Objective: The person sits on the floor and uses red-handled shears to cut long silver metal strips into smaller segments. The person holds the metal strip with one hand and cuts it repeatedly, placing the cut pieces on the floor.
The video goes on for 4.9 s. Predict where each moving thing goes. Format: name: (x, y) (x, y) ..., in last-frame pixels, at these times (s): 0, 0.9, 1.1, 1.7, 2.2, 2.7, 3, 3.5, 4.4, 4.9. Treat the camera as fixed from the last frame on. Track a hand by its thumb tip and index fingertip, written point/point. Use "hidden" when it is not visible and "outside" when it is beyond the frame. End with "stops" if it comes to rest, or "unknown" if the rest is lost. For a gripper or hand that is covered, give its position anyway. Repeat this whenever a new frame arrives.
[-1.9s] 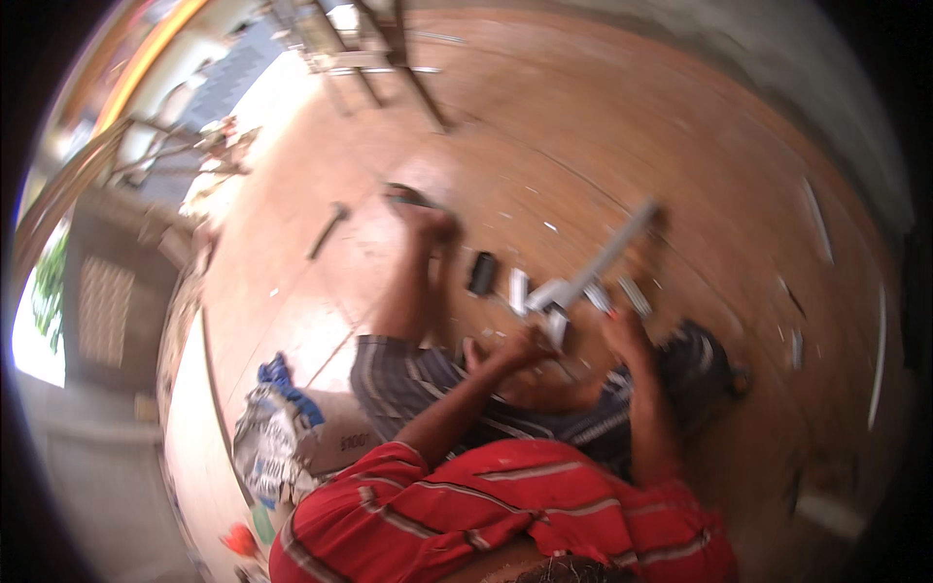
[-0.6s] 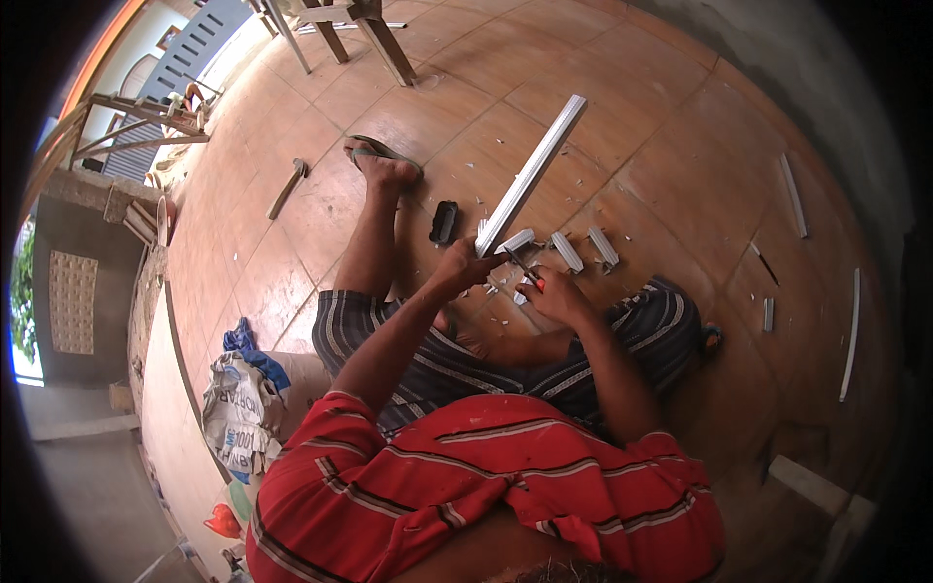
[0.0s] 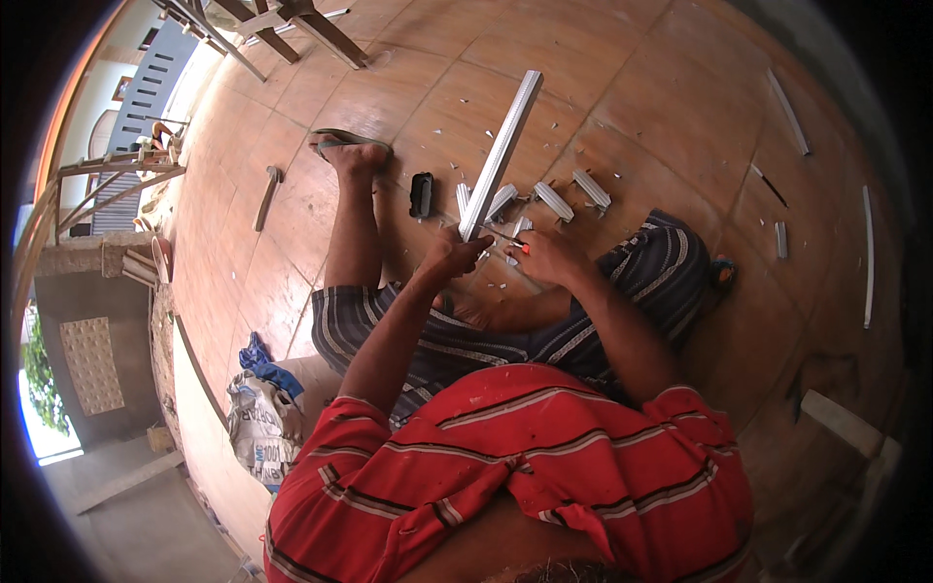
long silver metal strip: (497, 160) (501, 165) (503, 164) (505, 168) (508, 162) (516, 162) (518, 163) (507, 164) (502, 150) (497, 149)
left hand: (491, 238)/(477, 245) (494, 246)/(478, 250) (496, 246)/(479, 250) (481, 250)/(469, 242) (491, 242)/(478, 249) (483, 246)/(470, 241) (482, 245)/(469, 239) (479, 249)/(471, 252) (479, 241)/(469, 242) (472, 213)/(452, 214)

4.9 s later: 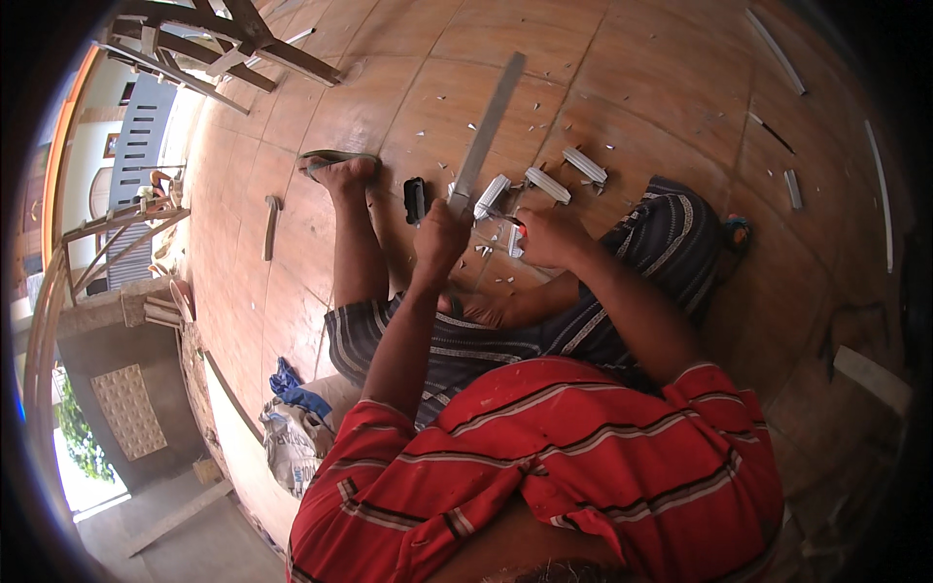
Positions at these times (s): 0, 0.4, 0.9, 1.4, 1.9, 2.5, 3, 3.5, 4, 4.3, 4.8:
long silver metal strip: (483, 140) (487, 133) (491, 142) (497, 148) (496, 144) (485, 143) (455, 151) (480, 146) stops
left hand: (469, 210)/(449, 213) (479, 224)/(469, 225) (481, 230)/(470, 230) (476, 239)/(470, 237) (474, 239)/(465, 237) (471, 244)/(465, 240) (461, 229)/(456, 239) (470, 232)/(469, 239) (474, 233)/(476, 238) stops
right hand: (513, 237)/(526, 230) (505, 228)/(524, 221) (509, 236)/(521, 227) (517, 244)/(523, 235) (508, 242)/(516, 229) (502, 245)/(516, 237) (508, 231)/(515, 220) (505, 240)/(510, 225) (503, 239)/(508, 222) (510, 243)/(512, 225) (513, 242)/(516, 227)

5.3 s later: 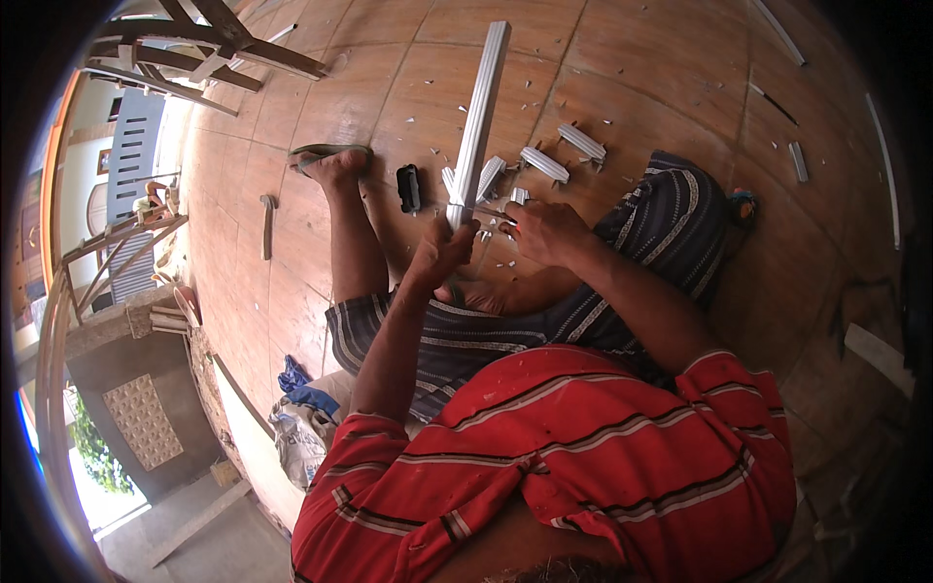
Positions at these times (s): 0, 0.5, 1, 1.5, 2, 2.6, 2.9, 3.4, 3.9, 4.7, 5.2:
long silver metal strip: (477, 130) (474, 125) (468, 128) (472, 135) (470, 129) (472, 134) (470, 132) (457, 132) (475, 135) (477, 126) (492, 142)
red-handled shears: (504, 217) (500, 214) (500, 214) (506, 220) (503, 218) (505, 225) (503, 223) (510, 216) (506, 223) (500, 215) (532, 142)
left hand: (474, 224)/(470, 229) (466, 219)/(459, 223) (472, 223)/(468, 230) (477, 227)/(476, 234) (473, 226)/(465, 228) (473, 231)/(465, 230) (469, 228)/(463, 234) (463, 218)/(456, 225) (474, 231)/(463, 226) (468, 219)/(451, 211) (465, 235)/(471, 235)
right hand: (511, 228)/(515, 213) (509, 228)/(515, 215) (513, 228)/(512, 212) (522, 232)/(523, 220) (520, 231)/(519, 219) (521, 236)/(520, 225) (518, 236)/(518, 223) (521, 231)/(523, 219) (514, 235)/(518, 227) (495, 229)/(500, 214) (547, 152)/(516, 105)

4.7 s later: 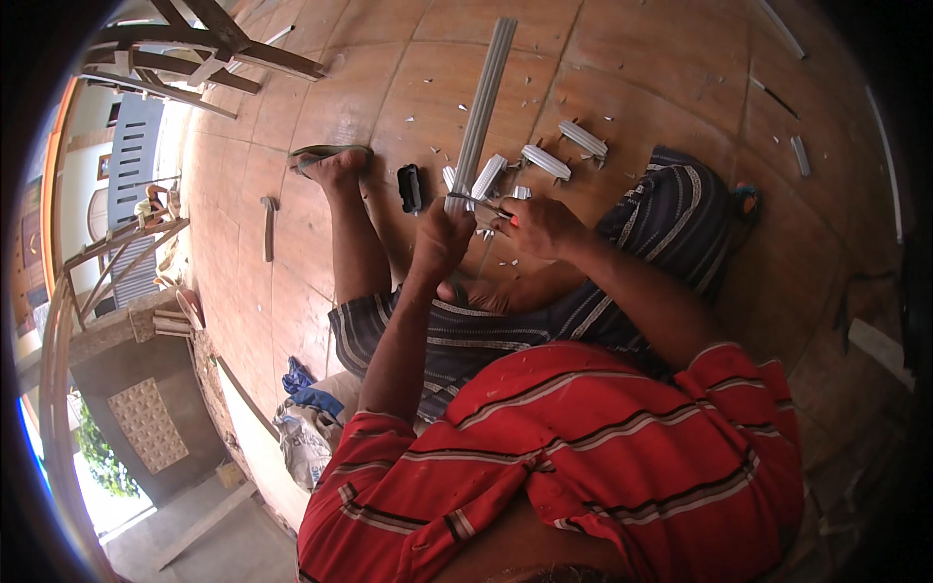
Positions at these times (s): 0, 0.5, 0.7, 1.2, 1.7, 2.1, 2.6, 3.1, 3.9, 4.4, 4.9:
long silver metal strip: (477, 124) (492, 140) (513, 158) (456, 177) (468, 215) (478, 232) (452, 267) (443, 279) (448, 285) stops
red-handled shears: (501, 213) (533, 140) (553, 122) (514, 185) (499, 214) (503, 210) (518, 216) (487, 213) (479, 225) (485, 221) (486, 227)
left hand: (470, 218)/(453, 210) (467, 234)/(473, 234) (462, 247)/(472, 245) (381, 182)/(395, 164) (400, 139)/(425, 135) (391, 165)/(434, 151) (398, 203)/(418, 193) (401, 209)/(409, 200) (417, 222)/(422, 217) (413, 224)/(427, 215) (418, 221)/(429, 213)
right hand: (497, 227)/(501, 213) (548, 149)/(516, 103) (565, 134)/(547, 94) (501, 208)/(513, 180) (475, 248)/(480, 215) (484, 247)/(482, 231) (512, 249)/(521, 237) (507, 240)/(512, 214) (509, 244)/(504, 218) (518, 247)/(508, 218) (521, 242)/(516, 218)

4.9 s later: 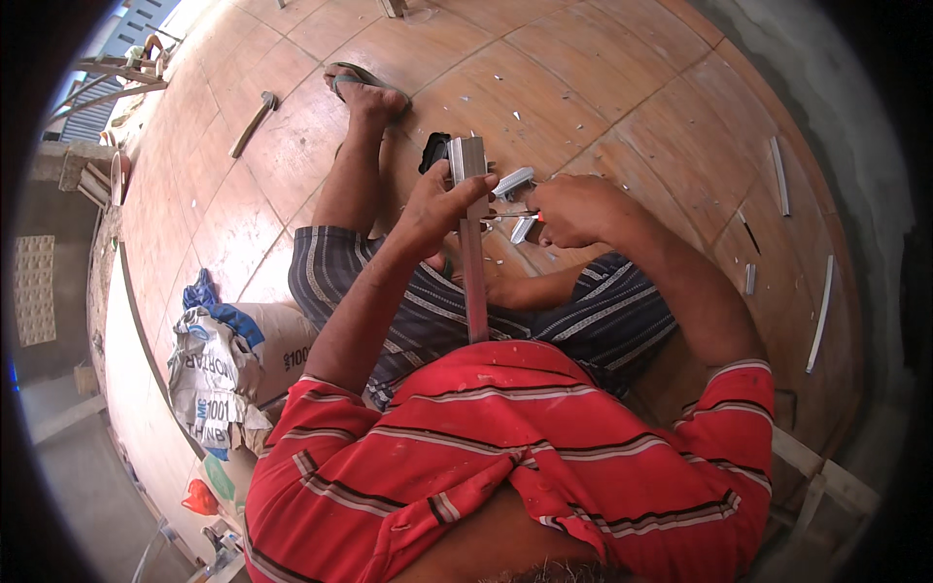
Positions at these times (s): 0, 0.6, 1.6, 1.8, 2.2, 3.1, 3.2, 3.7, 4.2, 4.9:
long silver metal strip: (472, 251) (477, 246) (493, 172) (494, 158) (498, 178) (498, 191) (498, 190) (494, 193) (494, 194) (493, 185)
red-handled shears: (525, 216) (529, 214) (543, 217) (552, 217) (543, 212) (537, 220) (535, 217) (528, 222) (529, 224) (535, 218)
left hand: (491, 178)/(483, 179) (488, 182)/(479, 182) (498, 186)/(477, 177) (501, 184)/(481, 174) (497, 204)/(480, 195) (493, 216)/(476, 205) (493, 216)/(477, 205) (485, 221)/(471, 208) (490, 224)/(481, 214) (497, 203)/(481, 197)
right hand: (551, 241)/(551, 222) (556, 240)/(556, 222) (533, 230)/(538, 221) (536, 230)/(545, 227) (536, 220)/(550, 221) (533, 228)/(545, 228) (532, 228)/(542, 228) (524, 233)/(533, 232) (528, 234)/(537, 230) (528, 226)/(538, 228)

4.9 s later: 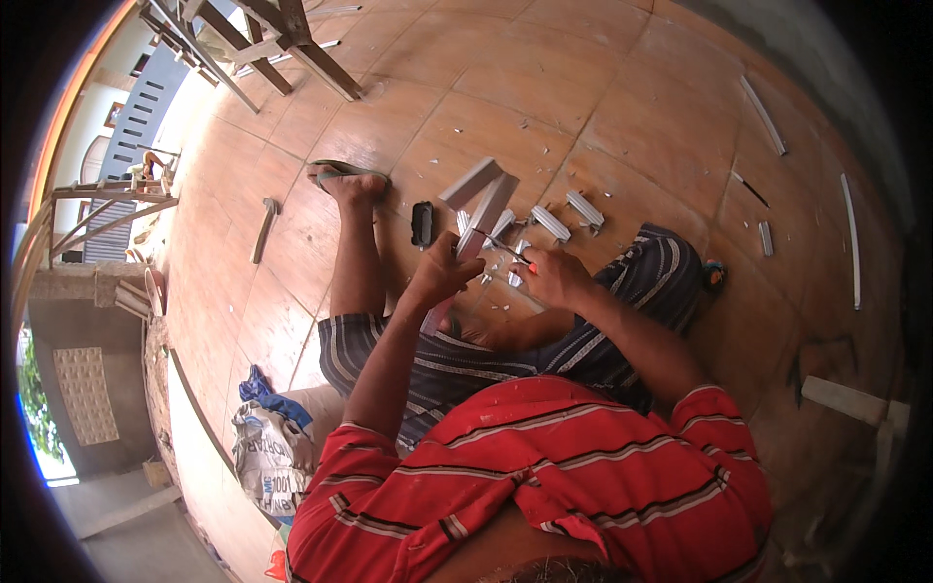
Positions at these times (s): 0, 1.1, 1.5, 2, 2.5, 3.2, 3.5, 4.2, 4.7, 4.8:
red-handled shears: (520, 259) (518, 257) (519, 265) (518, 264) (525, 266) (522, 261) (521, 262) (519, 259) (575, 206) (571, 209)
left hand: (480, 257)/(466, 254) (488, 258)/(468, 253) (483, 267)/(465, 260) (472, 260)/(457, 257) (481, 258)/(459, 251) (496, 264)/(483, 268) (498, 264)/(483, 274) (492, 262)/(477, 263) (484, 244)/(480, 256) (490, 248)/(487, 261)
right hand: (515, 269)/(528, 267) (512, 267)/(527, 261) (514, 273)/(530, 270) (513, 273)/(529, 270) (526, 280)/(536, 270) (519, 275)/(535, 269) (520, 276)/(533, 269) (519, 277)/(530, 270) (548, 218)/(550, 199) (542, 220)/(543, 215)

